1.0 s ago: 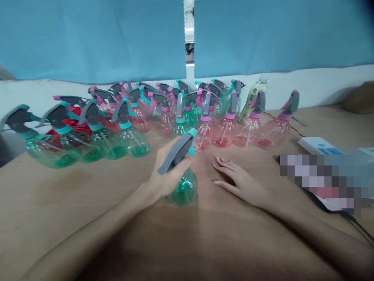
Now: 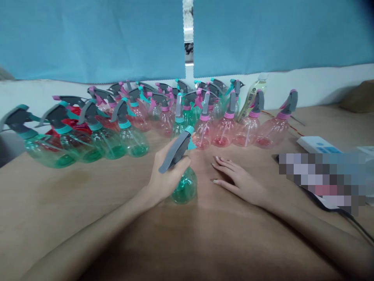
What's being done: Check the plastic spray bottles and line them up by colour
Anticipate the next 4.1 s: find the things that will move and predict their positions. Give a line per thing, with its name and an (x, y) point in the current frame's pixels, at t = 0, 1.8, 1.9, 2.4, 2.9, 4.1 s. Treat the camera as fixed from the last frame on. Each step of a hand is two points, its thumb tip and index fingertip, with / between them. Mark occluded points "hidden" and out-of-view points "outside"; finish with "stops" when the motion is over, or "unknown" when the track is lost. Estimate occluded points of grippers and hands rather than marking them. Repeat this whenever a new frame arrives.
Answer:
green spray bottle with grey trigger head: (182, 169) (181, 170) (181, 170) hidden hidden (138, 167)
right hand: (216, 183)/(212, 165) (217, 183)/(212, 165) (216, 183)/(212, 165) (217, 183)/(212, 165) (217, 183)/(212, 165) (130, 188)/(143, 161)

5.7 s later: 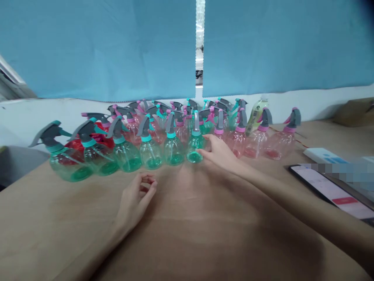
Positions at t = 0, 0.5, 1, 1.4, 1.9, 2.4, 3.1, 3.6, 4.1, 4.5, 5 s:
green spray bottle with grey trigger head: (196, 140) (195, 142) (204, 175) (210, 187) (213, 177) stops
left hand: (156, 183)/(153, 178) (166, 190)/(165, 184) (214, 168)/(198, 146) (218, 172)/(215, 157) (218, 166)/(220, 161) unknown
right hand: (198, 150)/(202, 136) (190, 148)/(198, 137) (199, 191)/(207, 174) (220, 225)/(212, 178) (229, 197)/(219, 174) (228, 195)/(219, 174) (220, 187)/(214, 172) (220, 184)/(213, 172) stops

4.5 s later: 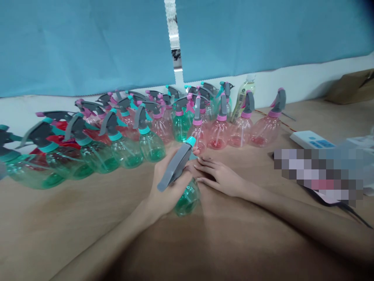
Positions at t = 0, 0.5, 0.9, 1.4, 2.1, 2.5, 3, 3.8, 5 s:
green spray bottle with grey trigger head: (183, 180) (183, 180) (183, 181) (182, 181) (182, 181) (182, 179) (169, 173) stops
left hand: (187, 170)/(194, 154) (188, 170)/(194, 156) (187, 169)/(194, 159) (188, 169)/(193, 168) (190, 169)/(194, 156) (189, 168)/(190, 157) (175, 163)/(180, 152) (176, 162)/(180, 155) (175, 166)/(179, 157)

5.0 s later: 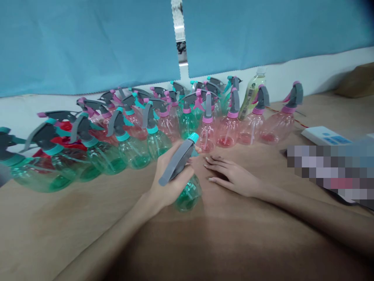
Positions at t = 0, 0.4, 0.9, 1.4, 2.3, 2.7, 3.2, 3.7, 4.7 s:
left hand: (191, 166)/(194, 157) (189, 164)/(193, 158) (190, 163)/(194, 152) (192, 163)/(196, 147) (191, 162)/(196, 148) (192, 161)/(198, 145) (189, 163)/(197, 147) (189, 164)/(194, 159) (191, 163)/(196, 142)

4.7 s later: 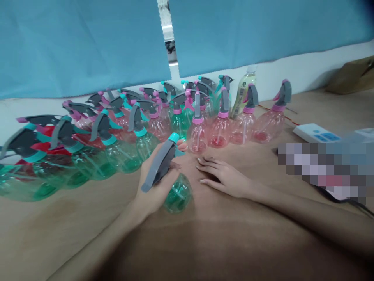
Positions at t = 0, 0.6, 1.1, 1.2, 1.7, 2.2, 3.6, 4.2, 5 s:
green spray bottle with grey trigger head: (172, 176) (172, 177) (171, 177) (172, 177) (172, 177) (171, 179) (174, 181) (174, 156) (173, 137)
left hand: (178, 167)/(182, 145) (178, 167)/(182, 148) (178, 168)/(186, 147) (176, 168)/(186, 148) (174, 168)/(180, 153) (175, 167)/(182, 153) (191, 168)/(178, 144) (164, 183)/(158, 173) (166, 190)/(165, 180)

